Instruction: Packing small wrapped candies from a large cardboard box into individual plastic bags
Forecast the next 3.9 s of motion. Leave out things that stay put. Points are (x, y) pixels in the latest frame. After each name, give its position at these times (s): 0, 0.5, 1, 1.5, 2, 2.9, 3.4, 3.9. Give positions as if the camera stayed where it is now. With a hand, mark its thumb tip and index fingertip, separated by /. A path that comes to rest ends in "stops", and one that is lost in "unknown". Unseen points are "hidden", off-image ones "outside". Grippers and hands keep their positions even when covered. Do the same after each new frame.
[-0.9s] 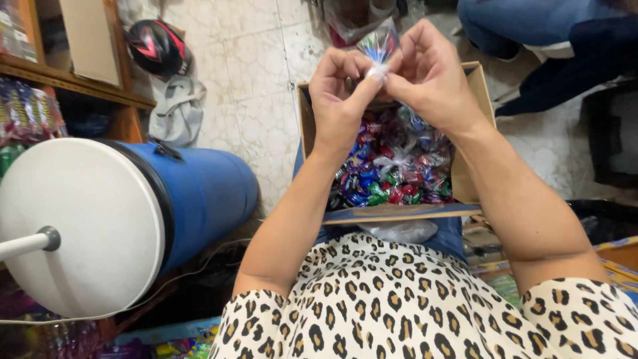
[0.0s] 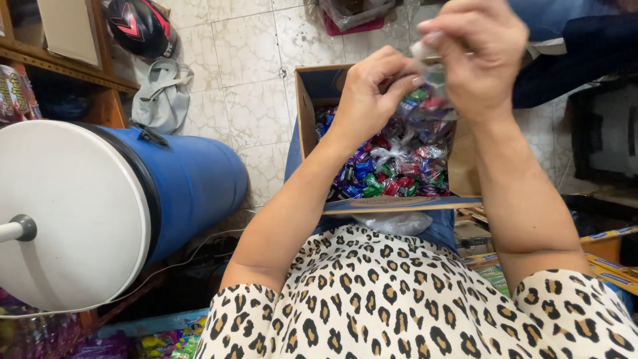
knotted clear bag of candies: (428, 92) (465, 54) (447, 91) stops
left hand: (425, 79)/(420, 77) (405, 64)/(399, 39) (421, 125)/(415, 114) (388, 228)/(393, 222) (389, 220)/(391, 221) (386, 229)/(402, 195) (384, 228)/(395, 197) (392, 230)/(402, 204)
right hand: (427, 25)/(426, 27) (457, 57)/(470, 18) (470, 158)/(462, 147) (417, 237)/(416, 231) (402, 232)/(399, 223) (379, 219)/(378, 215) (380, 217)/(382, 218) (383, 224)/(380, 220)

